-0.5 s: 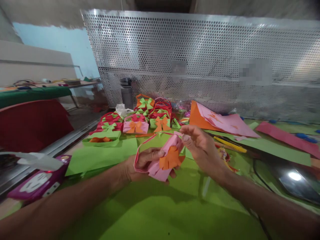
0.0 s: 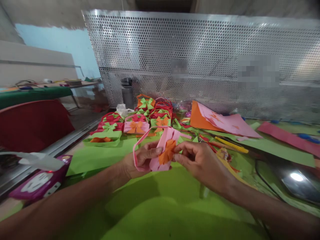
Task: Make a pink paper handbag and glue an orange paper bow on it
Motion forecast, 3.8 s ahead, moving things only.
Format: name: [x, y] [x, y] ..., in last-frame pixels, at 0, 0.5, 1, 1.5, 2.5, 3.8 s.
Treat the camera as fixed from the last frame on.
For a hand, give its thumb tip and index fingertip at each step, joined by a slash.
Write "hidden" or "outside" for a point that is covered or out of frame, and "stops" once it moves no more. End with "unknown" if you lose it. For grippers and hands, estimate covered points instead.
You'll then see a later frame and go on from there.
pink paper handbag with orange bow: [166, 150] [166, 153] [170, 159] stops
left hand: [165, 150]/[172, 146] [164, 151]/[171, 148] [158, 136]/[156, 143] [171, 158]/[165, 158] [171, 158]/[166, 161] [173, 162]/[173, 164]
right hand: [175, 157]/[173, 157] [176, 158]/[176, 165] [177, 160]/[178, 167] [174, 160]/[175, 169] [175, 162]/[176, 173] [176, 166]/[174, 173]

